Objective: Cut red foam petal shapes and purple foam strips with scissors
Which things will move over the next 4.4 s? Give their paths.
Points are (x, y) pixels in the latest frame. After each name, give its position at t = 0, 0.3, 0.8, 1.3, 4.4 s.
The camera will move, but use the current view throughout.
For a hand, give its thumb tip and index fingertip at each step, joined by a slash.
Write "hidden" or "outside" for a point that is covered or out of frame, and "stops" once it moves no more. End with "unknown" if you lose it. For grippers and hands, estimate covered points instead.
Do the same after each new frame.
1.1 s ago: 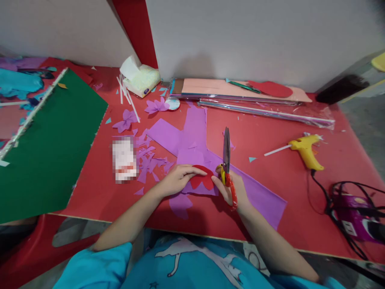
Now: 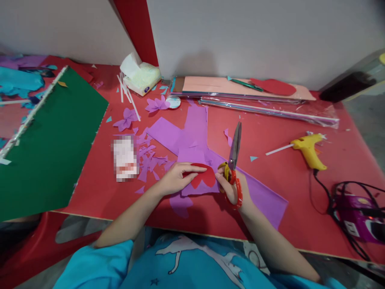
scissors with red and yellow handles: (231, 167) (231, 167) (225, 168) (219, 175) (221, 177)
red petal-shaped template: (203, 175) (196, 163) (194, 131) (193, 133) (193, 134)
small folded purple sheet: (199, 181) (194, 170) (193, 147) stops
left hand: (197, 172)/(206, 169) (190, 161)/(199, 155) (185, 131)/(195, 120) (182, 134)/(196, 123) (184, 135)/(197, 125)
right hand: (216, 173)/(217, 176) (223, 171)/(216, 176) (239, 184)/(209, 173) (230, 190)/(213, 188) (223, 188)/(222, 193)

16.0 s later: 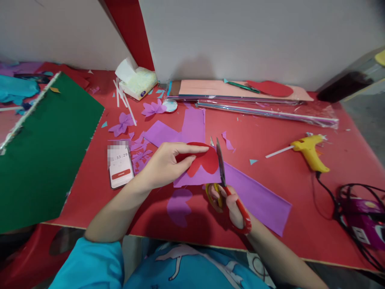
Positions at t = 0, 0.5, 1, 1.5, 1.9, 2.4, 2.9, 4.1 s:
red petal-shaped template: (202, 158) (202, 158) (200, 159) (195, 167) (198, 169) (199, 169) (202, 167) (203, 166)
small folded purple sheet: (199, 170) (199, 171) (196, 171) (190, 179) (193, 181) (194, 180) (197, 179) (199, 179)
left hand: (195, 157)/(208, 149) (195, 158)/(209, 149) (193, 159)/(206, 150) (190, 164)/(207, 159) (193, 166)/(210, 162) (195, 166)/(211, 162) (196, 164)/(211, 158) (196, 164)/(209, 156)
right hand: (233, 196)/(219, 202) (232, 195)/(219, 202) (221, 186)/(219, 198) (234, 195)/(214, 193) (244, 198)/(221, 198) (245, 197)/(224, 199) (242, 197)/(226, 200) (239, 197)/(229, 200)

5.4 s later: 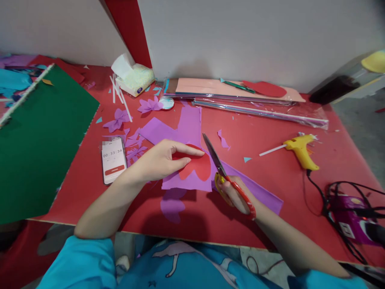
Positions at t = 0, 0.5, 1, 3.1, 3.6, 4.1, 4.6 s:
scissors with red and yellow handles: (222, 174) (231, 166) (244, 162) (228, 170) (228, 170) (231, 168) (234, 169)
red petal-shaped template: (194, 163) (203, 165) (211, 165) (202, 175) (203, 175) (205, 179) (206, 184)
small folded purple sheet: (189, 174) (199, 176) (207, 176) (192, 166) stops
left hand: (189, 161)/(204, 154) (199, 162)/(213, 158) (207, 163)/(219, 157) (190, 171)/(199, 171) (193, 171)/(198, 171) (195, 174)/(199, 174) (198, 176)/(204, 177)
right hand: (221, 180)/(229, 194) (217, 176)/(217, 177) (220, 167)/(223, 170) (212, 176)/(222, 182) (212, 175)/(224, 184) (214, 174)/(226, 183) (216, 171)/(223, 178)

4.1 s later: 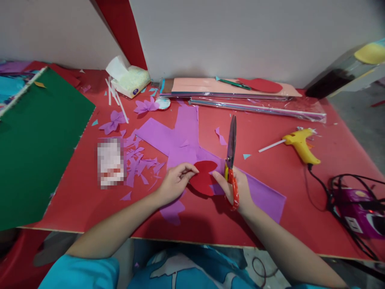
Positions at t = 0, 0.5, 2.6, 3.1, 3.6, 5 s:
red petal-shaped template: (204, 177) (205, 182) (195, 162) (195, 162) (196, 163) (198, 165)
left hand: (193, 172)/(197, 173) (196, 175)/(202, 175) (199, 173)/(203, 171) (200, 174)/(203, 171) stops
right hand: (212, 171)/(226, 181) (215, 168)/(222, 176) (209, 176)/(215, 180) stops

